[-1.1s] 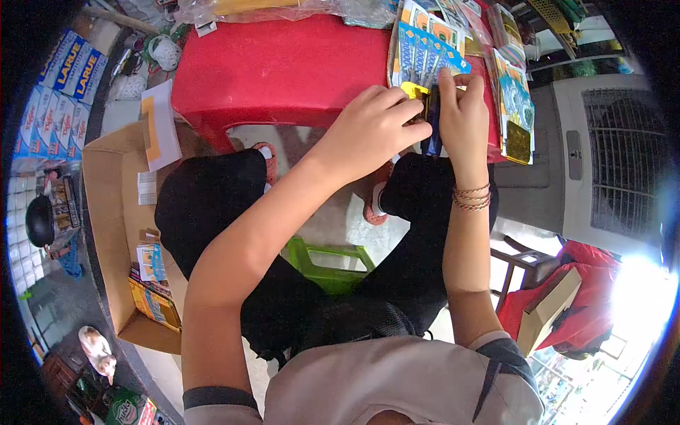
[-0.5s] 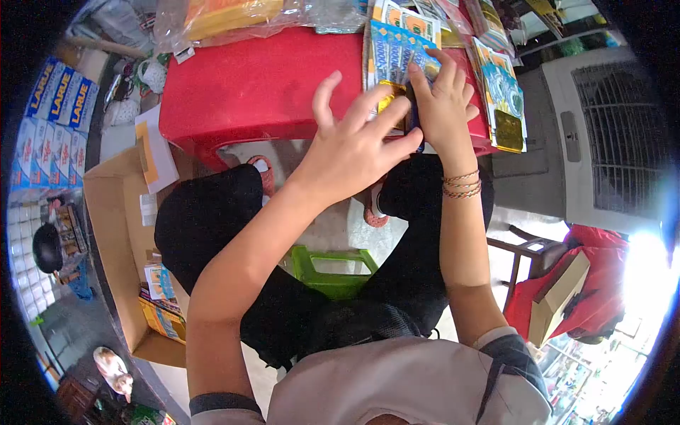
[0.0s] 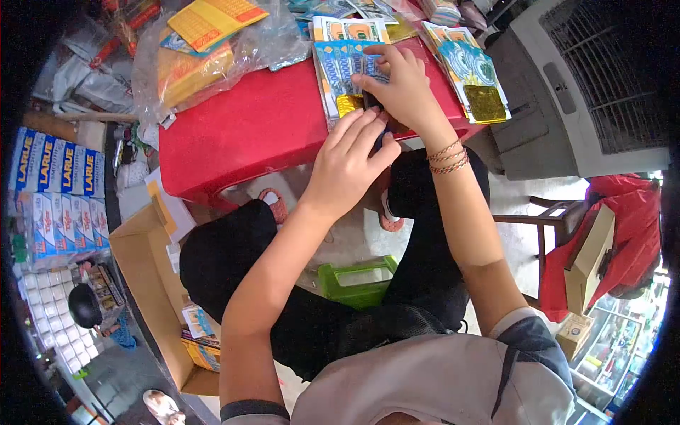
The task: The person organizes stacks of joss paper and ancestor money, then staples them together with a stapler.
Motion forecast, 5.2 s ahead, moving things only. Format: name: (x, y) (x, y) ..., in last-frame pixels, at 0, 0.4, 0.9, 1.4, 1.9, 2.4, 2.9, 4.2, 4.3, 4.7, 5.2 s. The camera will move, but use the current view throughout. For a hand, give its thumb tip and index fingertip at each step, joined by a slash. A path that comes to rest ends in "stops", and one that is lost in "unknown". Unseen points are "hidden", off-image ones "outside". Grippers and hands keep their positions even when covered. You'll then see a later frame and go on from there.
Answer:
blue stapler: (375, 117) (381, 129) (376, 115) (379, 108) (356, 110) (303, 83) (265, 92) (218, 80) (237, 71) (336, 50) (386, 56)
joss paper and ancestor money bundle with gold foil: (348, 72) (350, 74) (360, 72) (363, 71) (360, 67) (350, 53) (334, 50) (342, 124) (350, 126) (358, 128) (359, 121)
left hand: (381, 147)/(385, 142) (383, 144)/(384, 142) (384, 143)/(385, 141) (379, 147)/(384, 140) (358, 143)/(357, 136) (296, 112)/(260, 101) (256, 107)/(224, 94) (175, 103)/(191, 77) (193, 92)/(223, 69) (304, 60)/(318, 63) (321, 95)/(326, 79)
right hand: (358, 77)/(373, 50) (319, 57)/(320, 27) (411, 9)/(405, 8) (397, 27)/(391, 20) (408, 58)/(401, 49) (370, 59)/(370, 43) (384, 48)/(384, 22) (357, 60)/(380, 34) (353, 45)/(373, 19) (357, 13)/(336, 24) (374, 28)/(366, 39)

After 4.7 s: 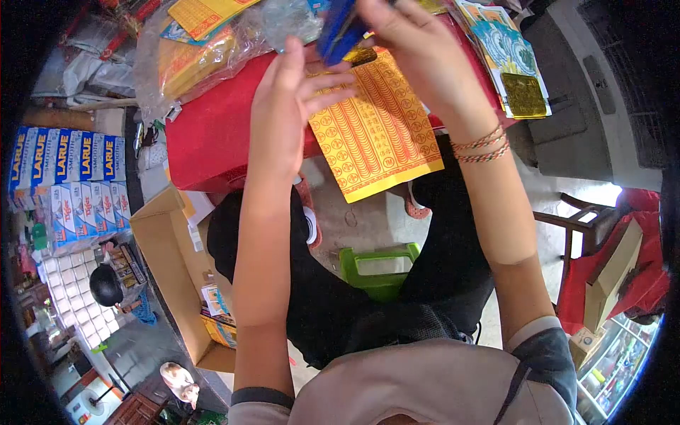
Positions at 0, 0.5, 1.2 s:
blue stapler: (342, 30) (409, 36) (364, 49)
joss paper and ancestor money bundle with gold foil: (374, 122) (376, 114) (355, 115)
left hand: (304, 43)/(326, 45) (333, 81)/(339, 62) (343, 96)/(346, 74)
right hand: outside (392, 2)/(384, 15) (369, 54)/(355, 33)

